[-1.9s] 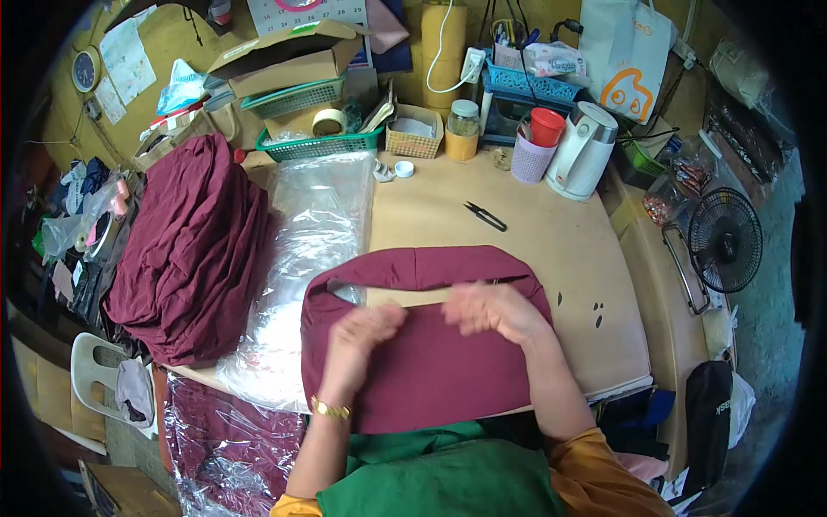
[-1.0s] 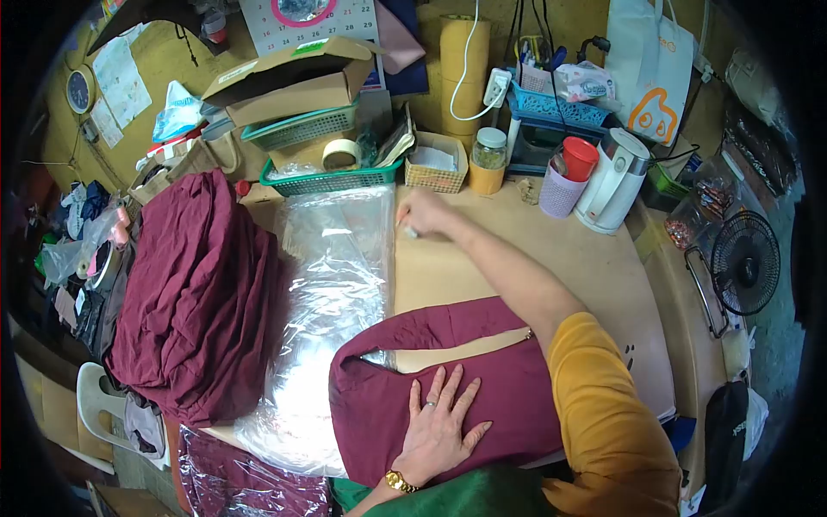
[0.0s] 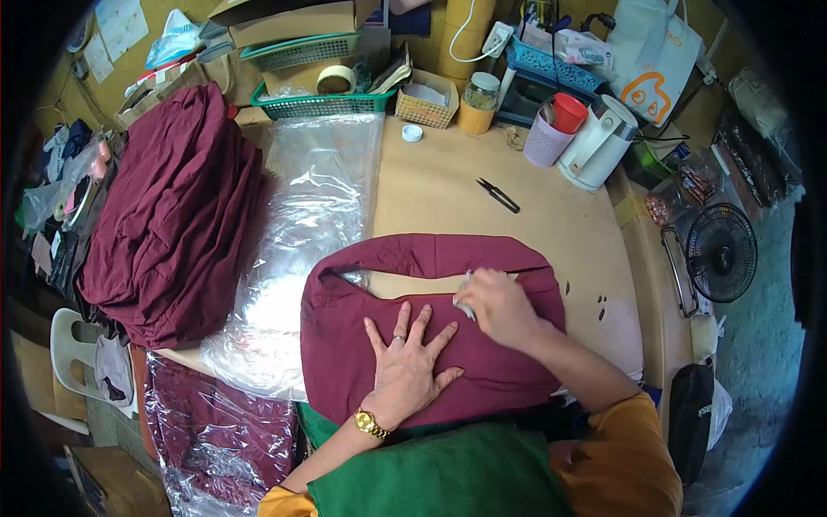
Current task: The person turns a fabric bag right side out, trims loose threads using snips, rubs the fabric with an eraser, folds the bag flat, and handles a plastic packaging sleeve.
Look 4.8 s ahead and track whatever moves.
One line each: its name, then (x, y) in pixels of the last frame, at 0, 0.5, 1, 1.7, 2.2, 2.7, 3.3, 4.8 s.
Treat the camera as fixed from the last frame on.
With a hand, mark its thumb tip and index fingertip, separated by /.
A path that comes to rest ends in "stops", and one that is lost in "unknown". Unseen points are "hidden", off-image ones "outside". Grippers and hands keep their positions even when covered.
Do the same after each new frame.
small white cleaning cloth: (464, 302) (443, 297) (426, 299) (432, 304) (408, 299) (421, 301) (456, 289) (440, 309)
left hand: (462, 374)/(455, 327) (461, 372)/(448, 325) (460, 369)/(446, 325) (460, 368)/(444, 325) (456, 365)/(442, 320) (455, 365)/(439, 323) (453, 355)/(440, 305) (432, 354)/(427, 318)
right hand: (468, 300)/(463, 299) (448, 312)/(449, 310) (434, 301)/(437, 300) (442, 304)/(440, 302) (418, 299)/(417, 294) (433, 304)/(427, 298) (464, 286)/(464, 285) (443, 307)/(442, 307)

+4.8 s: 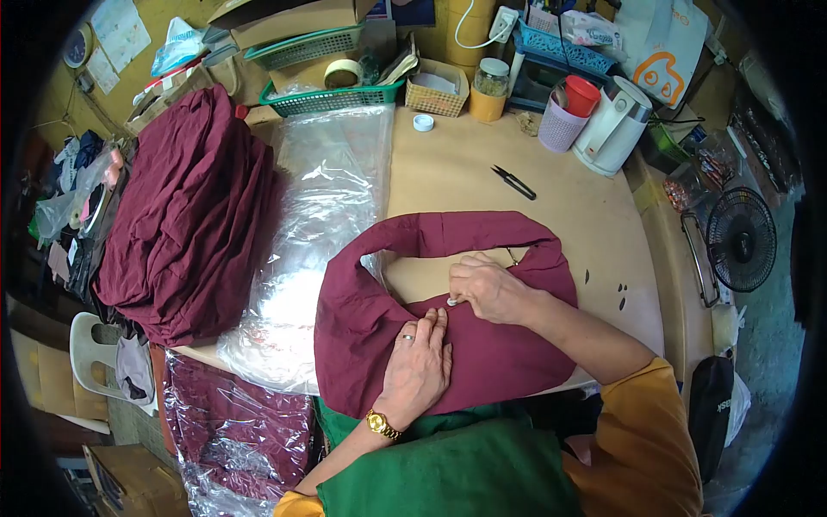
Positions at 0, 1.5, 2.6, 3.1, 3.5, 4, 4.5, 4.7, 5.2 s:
maroon fabric shoulder bag: (446, 346) (458, 360) (463, 363) (461, 364) (462, 358) (466, 372) stops
small white cleaning cloth: (454, 300) (441, 238) (387, 323) (381, 316) (374, 304) (416, 322) (393, 301) (398, 325) (413, 323)
left hand: (448, 346)/(442, 309) (400, 329)/(393, 307) (391, 328)/(351, 284) (386, 328)/(344, 282) (384, 331)/(347, 278) (396, 324)/(385, 293) (396, 328)/(382, 295) stops
right hand: (459, 298)/(457, 298) (451, 234)/(454, 233) (398, 321)/(398, 320) (390, 308)/(390, 311) (382, 297)/(383, 294) (415, 312)/(418, 311) (401, 305)/(407, 306) (403, 326)/(413, 328) (420, 315)/(415, 313)

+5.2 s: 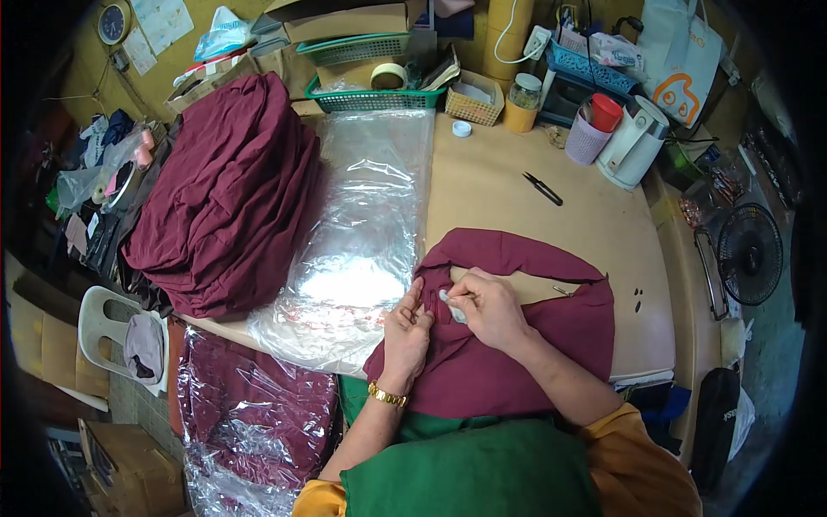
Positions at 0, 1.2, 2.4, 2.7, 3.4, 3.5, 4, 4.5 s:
maroon fabric shoulder bag: (501, 358) (451, 348) (435, 360) stops
small white cleaning cloth: (452, 305) (538, 211) (509, 245) (492, 260) (481, 286) (480, 286) (483, 284) (483, 293)
left hand: (429, 313)/(416, 279) (512, 296)/(520, 275) (482, 317)/(493, 291) (482, 319)/(490, 303) (481, 316)/(478, 304) stops
right hand: (459, 298)/(455, 295) (521, 212)/(531, 215) (514, 247)/(514, 245) (499, 264)/(500, 264) (483, 296)/(482, 289) (483, 296)/(483, 290) (483, 301)/(489, 292) (486, 309)/(490, 298)

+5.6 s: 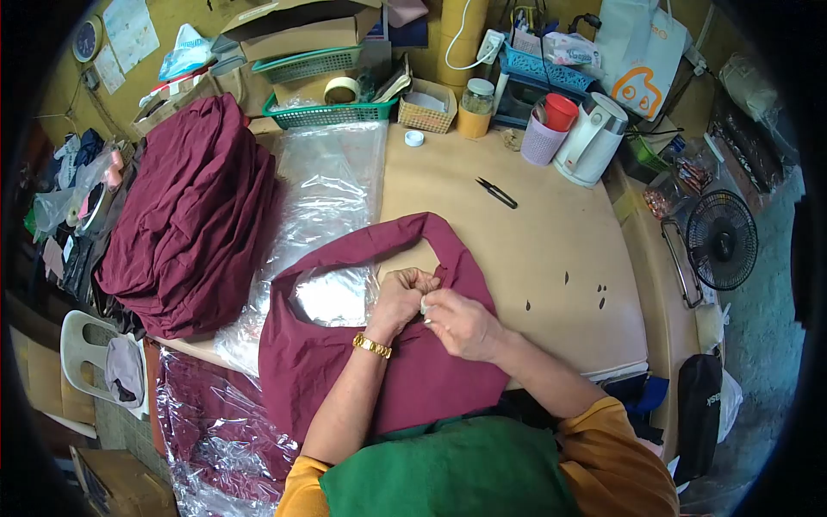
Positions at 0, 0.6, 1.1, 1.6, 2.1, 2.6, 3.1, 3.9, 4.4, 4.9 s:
maroon fabric shoulder bag: (394, 368) (391, 369) (394, 370) (393, 366) (391, 366) (401, 355) (415, 345) (412, 307) (435, 299) (446, 321)
small white cleaning cloth: (425, 308) (447, 260) (458, 249) (447, 256) (435, 255) (508, 202) (510, 183) stops
left hand: (436, 282)/(434, 286) (423, 322)/(420, 311) (440, 330)/(445, 301) (442, 332)/(443, 289) (442, 333)/(443, 290) (454, 331)/(462, 289) (284, 235)/(287, 229) (347, 353)/(342, 337) (326, 368)/(330, 364) (408, 380)/(394, 335)
right hand: (432, 318)/(429, 309) (454, 269)/(454, 266) (470, 247)/(468, 246) (461, 258)/(456, 254) (447, 251)/(448, 252) (515, 201)/(517, 198) (532, 226)/(533, 221) (513, 309)/(513, 305) (541, 334)/(540, 335) (482, 360)/(491, 317)

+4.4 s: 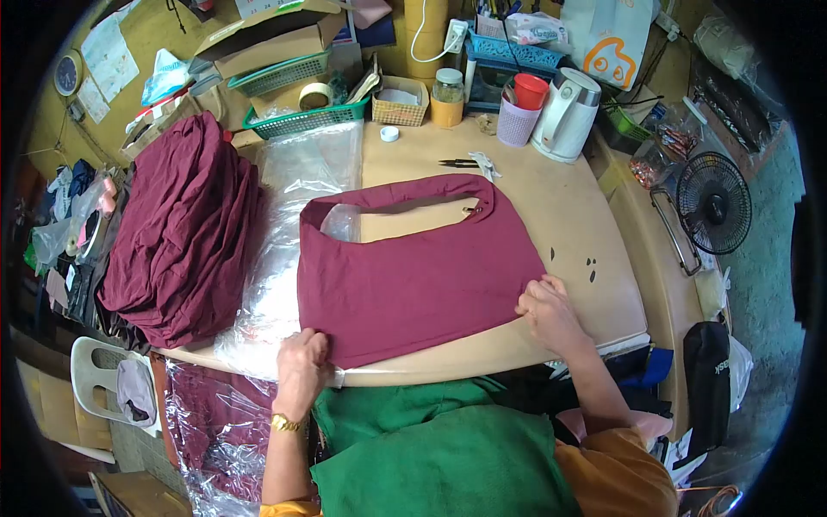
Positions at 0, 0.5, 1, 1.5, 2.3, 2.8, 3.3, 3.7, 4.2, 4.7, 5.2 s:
maroon fabric shoulder bag: (416, 284) (429, 306) (436, 334) (432, 330) (431, 344) (417, 345) (421, 346) (420, 347) (421, 348) (418, 345) (433, 337)
left hand: (317, 362)/(320, 357) (397, 367)/(378, 323) (322, 258)/(322, 247) (309, 292)/(303, 288) (315, 310)/(299, 326) (425, 330)/(436, 347) (427, 325)/(433, 356) (425, 334)/(426, 360) (432, 327)/(428, 345) (419, 314)/(417, 316) (310, 285)/(323, 316)
right hand: (528, 311)/(527, 313) (469, 342)/(475, 298) (518, 241)/(517, 235) (535, 269)/(537, 266) (447, 253)/(453, 245) (403, 278)/(428, 285) (423, 282)/(437, 288) (426, 268)/(436, 283) (416, 303)/(432, 308) (410, 297)/(426, 298) (487, 256)/(490, 268)

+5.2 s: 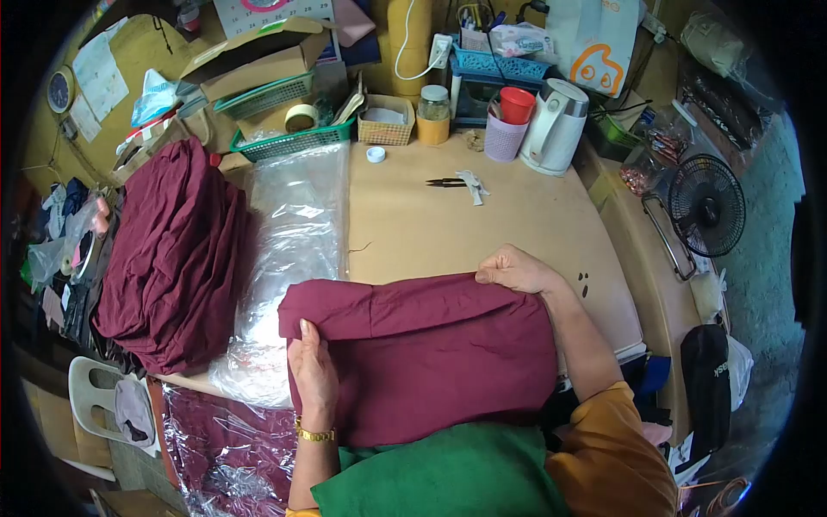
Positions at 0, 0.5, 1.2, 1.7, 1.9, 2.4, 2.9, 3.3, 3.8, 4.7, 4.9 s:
maroon fabric shoulder bag: (424, 362) (431, 338) (427, 314) (446, 301) stops
clear plastic packaging sleeve: (284, 261) (284, 261) (284, 261) (272, 293) (264, 287) (274, 280) (271, 286) (287, 281) (275, 284) (283, 271) (280, 281)
left hand: (298, 316)/(312, 347) (419, 336)/(400, 290) (371, 398)/(351, 337) (239, 351)/(232, 351) (268, 366)/(267, 356) (291, 357)/(275, 340) (270, 345)/(270, 327) (292, 324)/(269, 294) (304, 402)/(293, 381) (297, 378)/(293, 377) (268, 356)/(269, 338)
right hand: (475, 279)/(479, 290) (495, 253)/(493, 234) (484, 338)/(491, 292) (281, 368)/(272, 339) (243, 324)/(248, 318) (281, 327)/(280, 312) (259, 289)/(263, 290) (354, 365)/(334, 305) (409, 297)/(394, 251) (425, 271)/(416, 236) (289, 346)/(281, 318)

